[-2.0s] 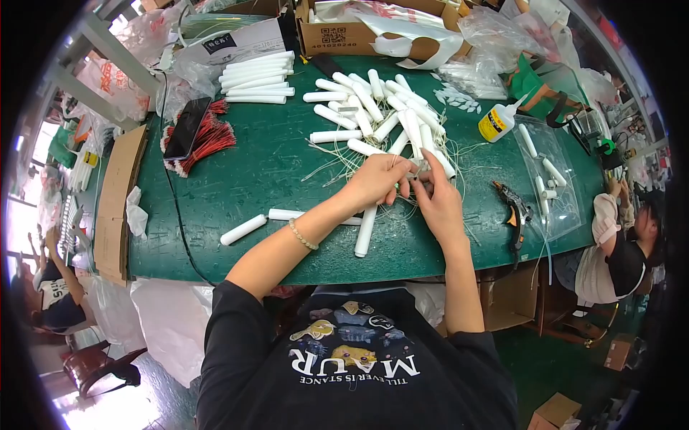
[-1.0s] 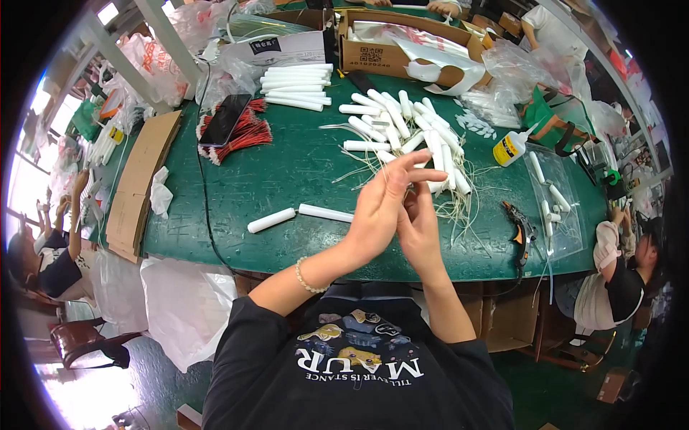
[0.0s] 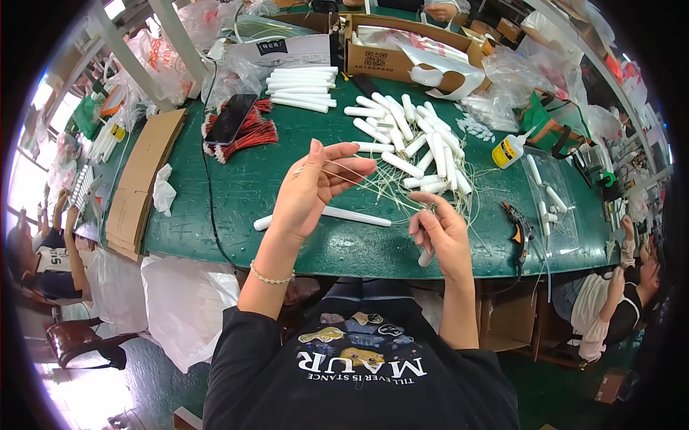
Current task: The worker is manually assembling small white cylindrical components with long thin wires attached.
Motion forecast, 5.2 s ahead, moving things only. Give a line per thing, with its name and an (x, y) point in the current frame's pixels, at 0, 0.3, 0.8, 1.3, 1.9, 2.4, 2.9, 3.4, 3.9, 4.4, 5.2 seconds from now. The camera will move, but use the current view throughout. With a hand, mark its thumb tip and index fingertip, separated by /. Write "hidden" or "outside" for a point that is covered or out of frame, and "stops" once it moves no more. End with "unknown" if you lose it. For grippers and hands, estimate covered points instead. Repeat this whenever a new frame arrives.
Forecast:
short white cylinder with wires: (427, 254) (429, 247) (439, 237) (441, 251) (435, 245) (444, 244) (452, 242) (450, 245) (464, 240) stops
long white tapered tube: (299, 104) (299, 104) (299, 104) (299, 104) (299, 104) (311, 109) (309, 107) (315, 109) (356, 136) (352, 174) (345, 181)
left hand: (312, 140)/(354, 149) (318, 145)/(360, 158) (354, 196)/(370, 202) (337, 181)/(355, 189) (311, 120)/(312, 107) (318, 119)/(319, 109) (314, 117)/(319, 107) (319, 122)/(326, 110) (355, 144)/(363, 128) (369, 182)/(371, 163) (365, 187)/(369, 167)
right hand: (424, 211)/(413, 199) (429, 207)/(419, 195) (465, 202)/(460, 190) (456, 210)/(451, 202) (451, 202)/(447, 196) (453, 210)/(446, 204) (450, 214)/(443, 208) (453, 217)/(448, 211) (496, 198)/(491, 188) (526, 203)/(519, 185) unknown

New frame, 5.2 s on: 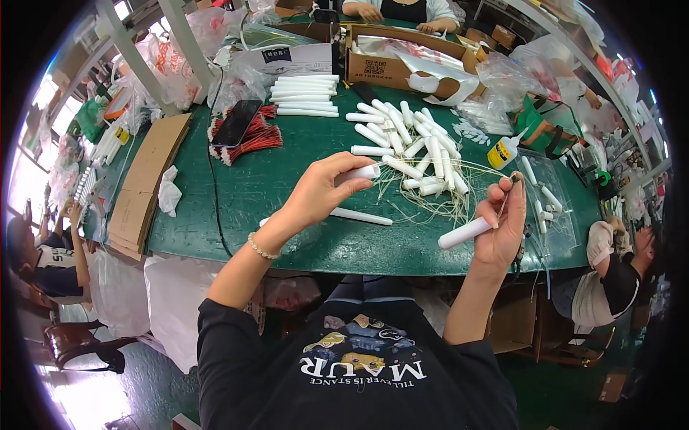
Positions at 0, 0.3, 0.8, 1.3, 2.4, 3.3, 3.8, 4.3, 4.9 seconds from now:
short white cylinder with wires: (464, 232) (461, 231) (449, 231) (431, 237) (430, 237) (389, 248) (317, 234) (227, 214) (262, 197)
long white tapered tube: (350, 175) (347, 175) (348, 181) (369, 201) (371, 202) (337, 201) (206, 220) (227, 198) (318, 201)
left hand: (368, 183)/(371, 165) (366, 183)/(371, 166) (369, 184)/(372, 169) (394, 215)/(391, 201) (401, 215)/(396, 207) (353, 177)/(368, 196) (176, 128)/(212, 109) (348, 113)/(349, 110) (392, 166)/(386, 171)

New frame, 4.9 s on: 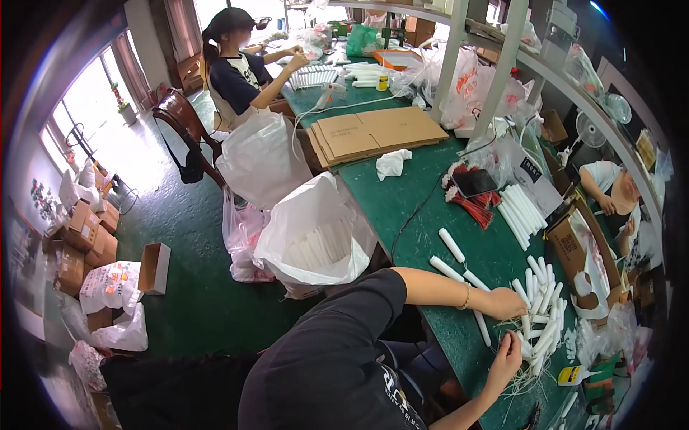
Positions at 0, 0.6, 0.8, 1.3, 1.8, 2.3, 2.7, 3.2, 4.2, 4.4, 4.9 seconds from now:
left hand: (522, 315)/(515, 314) (516, 311)/(521, 307) (530, 290)/(527, 296) (535, 290)/(525, 299) (506, 328)/(506, 323) (523, 302)/(527, 299) (550, 336)/(557, 326) (557, 321)/(555, 323) (540, 326)/(550, 322) (539, 322)/(547, 319) (550, 296)/(552, 297)
right hand: (510, 336)/(509, 332) (508, 342)/(512, 336) (511, 332)/(517, 326) (509, 332)/(512, 321) (543, 306)/(545, 304) (567, 305)/(564, 306) (584, 313)/(582, 309) (560, 333)/(572, 331) (546, 338)/(546, 337) (549, 340)/(547, 338) (552, 345)/(551, 344)

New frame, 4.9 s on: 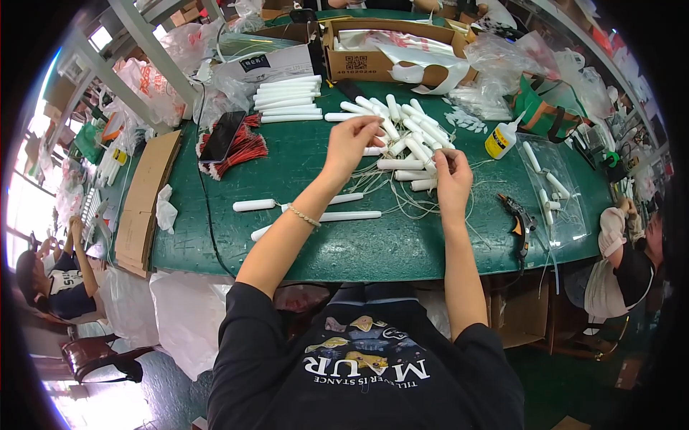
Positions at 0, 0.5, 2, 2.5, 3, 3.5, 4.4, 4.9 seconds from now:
short white cylinder with wires: hidden (327, 125) (385, 236) (400, 230) (411, 240) stops
left hand: (376, 126)/(383, 121) (319, 37)/(329, 36) (252, 81)/(272, 74) (259, 87)/(271, 81) (284, 78)/(292, 80) (303, 103)/(315, 98) (306, 113)/(319, 116) (300, 118)/(301, 111)
right hand: (439, 153)/(438, 151) (383, 139)/(389, 120) (374, 188)/(361, 170) (397, 185)/(387, 166) (388, 197)/(377, 194) (404, 196)/(391, 199) (410, 196)/(396, 203) (408, 193)/(397, 200)

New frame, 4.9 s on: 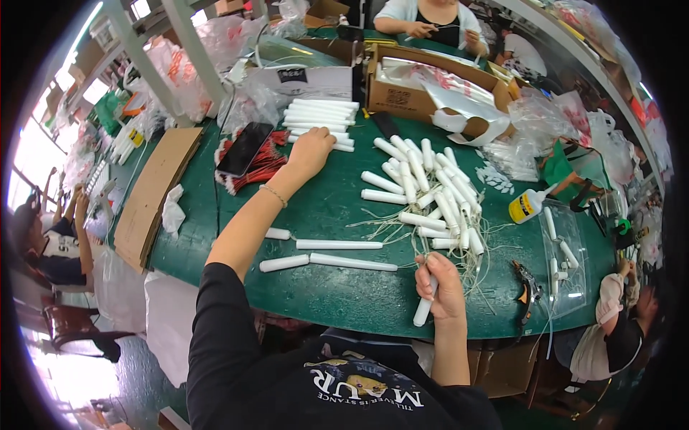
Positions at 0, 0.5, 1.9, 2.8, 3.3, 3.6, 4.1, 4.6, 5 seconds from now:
short white cylinder with wires: (425, 302) (426, 297) (431, 373) (425, 325) (409, 326) (404, 324) (402, 321) stops
long white tapered tube: (321, 144) (331, 128) (374, 212) (357, 212) (359, 206) (364, 213) (357, 214) (355, 218) (353, 224)
left hand: (329, 146)/(331, 139) (336, 130)/(331, 117) (354, 200)/(362, 201) (345, 193)/(348, 183) (330, 182)/(351, 170) (332, 186)/(356, 177) (324, 183)/(347, 172) (316, 182)/(324, 162) (304, 178)/(311, 175)
right hand: (429, 256)/(417, 260) (431, 254)/(418, 250) (458, 351)/(435, 327) (424, 284)/(413, 266) (406, 285)/(395, 266) (404, 280)/(395, 259) (409, 274)/(400, 266) (401, 273)/(394, 267) (398, 276)/(397, 268)

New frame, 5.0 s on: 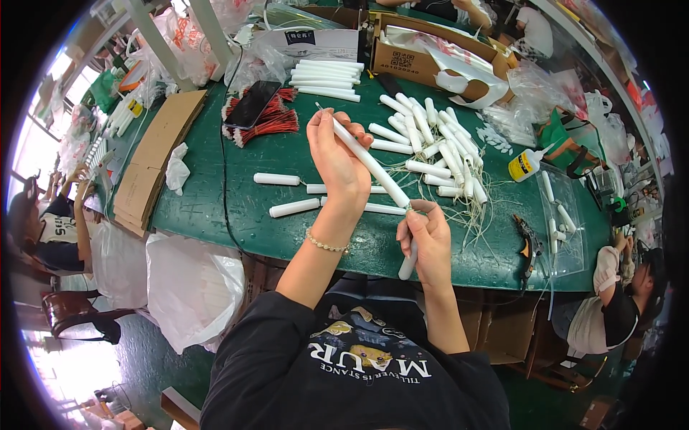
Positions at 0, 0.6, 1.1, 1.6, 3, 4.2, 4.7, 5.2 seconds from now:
short white cylinder with wires: (409, 260) (409, 259) (385, 228) (284, 144) (304, 158) stops
long white tapered tube: (368, 160) (370, 165) (330, 141) hidden (357, 179) stops
short white cylinder with wires: hidden hidden hidden hidden (477, 237) (445, 277) (445, 268) (463, 267)
long white tapered tube: (328, 94) (328, 94) (328, 94) (328, 94) (328, 94) (328, 94) (330, 94) (352, 96)
left hand: (323, 114)/(329, 113) (323, 118)/(330, 115) (279, 60)/(299, 53) (376, 101)/(381, 88) (432, 170)/(453, 190) (369, 134)/(388, 152) (354, 100)/(358, 91) (375, 102)/(373, 88)
right hand: (411, 211)/(409, 206) (411, 214)/(412, 203) (383, 218)/(381, 190) (401, 222)/(393, 211) (449, 229)/(458, 212) (450, 232)/(441, 225) (456, 219)/(448, 216) (472, 219)/(464, 214)

